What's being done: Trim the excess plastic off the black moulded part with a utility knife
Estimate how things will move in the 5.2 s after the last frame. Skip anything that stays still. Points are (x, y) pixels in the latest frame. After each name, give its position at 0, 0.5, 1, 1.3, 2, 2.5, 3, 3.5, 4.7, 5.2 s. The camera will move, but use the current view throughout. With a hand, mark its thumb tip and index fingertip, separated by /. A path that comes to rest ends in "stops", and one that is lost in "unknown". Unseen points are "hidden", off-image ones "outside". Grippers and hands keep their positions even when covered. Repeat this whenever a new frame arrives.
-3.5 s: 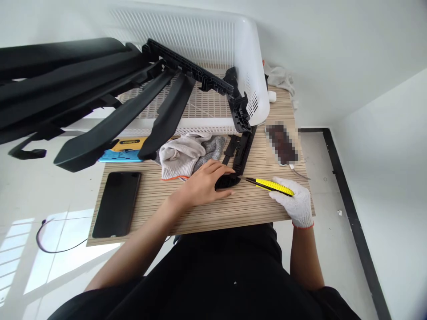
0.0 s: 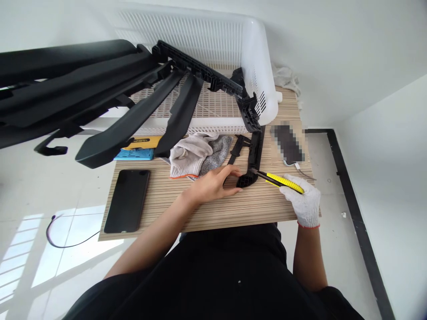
left hand: (241, 189)/(239, 174) (270, 146)/(282, 138) (245, 181)/(239, 172) (246, 185)/(241, 177) (244, 187)/(247, 181) (244, 185)/(243, 177) (248, 165)/(252, 162) (268, 145)/(279, 134) (249, 183)/(256, 173) (251, 188)/(256, 178)
right hand: (278, 186)/(282, 176) (276, 187)/(279, 176) (276, 189)/(278, 179) (277, 188)/(279, 178) (280, 184)/(284, 174) (281, 185)/(283, 176) (280, 184)/(283, 175) (277, 186)/(280, 176) (284, 182)/(289, 173) (286, 181)/(290, 172)

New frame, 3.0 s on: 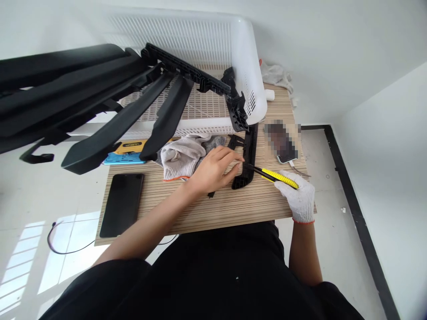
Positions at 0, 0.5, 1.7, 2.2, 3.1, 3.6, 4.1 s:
yellow and black utility knife: (275, 176) (274, 179) (278, 173) (281, 173) (284, 172) (272, 176) (275, 177)
left hand: (241, 164)/(245, 160) (261, 143)/(272, 132) (243, 182)/(251, 171) (245, 186)/(251, 177) (244, 184)/(249, 173) (245, 188)/(252, 175) (245, 191)/(250, 176)
right hand: (274, 181)/(278, 172) (271, 183)/(275, 173) (279, 179)/(284, 170) (281, 179)/(285, 170) (283, 177)/(288, 168) (272, 183)/(278, 172) (274, 183)/(280, 172)

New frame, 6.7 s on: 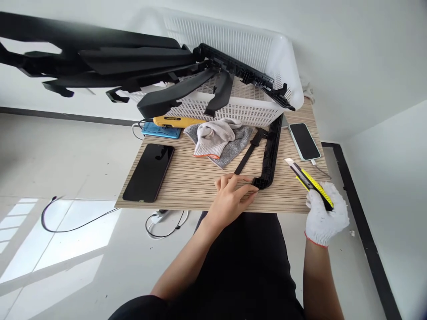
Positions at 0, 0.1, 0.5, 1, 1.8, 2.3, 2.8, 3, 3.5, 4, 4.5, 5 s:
yellow and black utility knife: hidden (307, 181) (289, 180) (289, 180) (300, 175) (288, 195) (305, 181) (311, 182) (346, 178) (343, 178) (308, 182) (319, 175)
long black moulded plastic part: (272, 148) (272, 151) (271, 150) (269, 152) (273, 148) (273, 149) (274, 152) (276, 150) (293, 157) (279, 186) (284, 168) (285, 170)
left hand: (254, 192)/(256, 191) (254, 192)/(256, 191) (254, 192)/(256, 190) (255, 193)/(257, 190) (256, 191)/(256, 173) (255, 192)/(253, 179) (265, 199)/(257, 187) (271, 195)/(264, 185) (264, 216)/(266, 209) (257, 242)/(258, 234) (269, 222)/(267, 216) (295, 196)/(290, 185)

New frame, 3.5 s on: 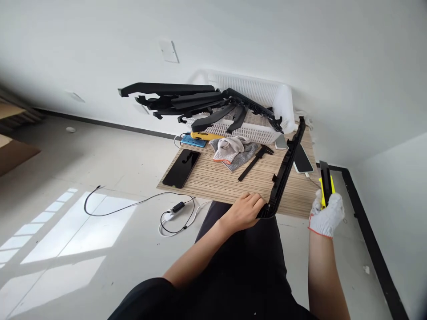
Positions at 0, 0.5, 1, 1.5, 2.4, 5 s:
yellow and black utility knife: (326, 184) (324, 184) (298, 186) (308, 182) (308, 194) (302, 189)
long black moulded plastic part: (287, 166) (274, 188) (280, 175) (279, 176) (279, 170) (275, 168)
left hand: (261, 213)/(262, 207) (252, 233)/(254, 226) (265, 219)/(263, 214) (286, 195)/(284, 189) (275, 179)/(281, 177) (276, 170)/(280, 170)
right hand: (331, 194)/(322, 192) (333, 190)/(325, 191) (306, 190)/(307, 188) (315, 186)/(317, 186) (313, 198)/(314, 194) (302, 195)/(304, 190)

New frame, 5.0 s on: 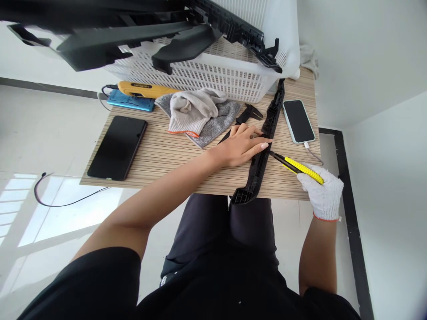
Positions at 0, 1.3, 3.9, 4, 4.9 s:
long black moulded plastic part: (266, 140) (261, 156) (258, 162) (259, 162) (250, 180)
left hand: (267, 144)/(272, 142) (268, 144)/(273, 142) (267, 141)/(270, 150) (266, 143)/(268, 151) unknown

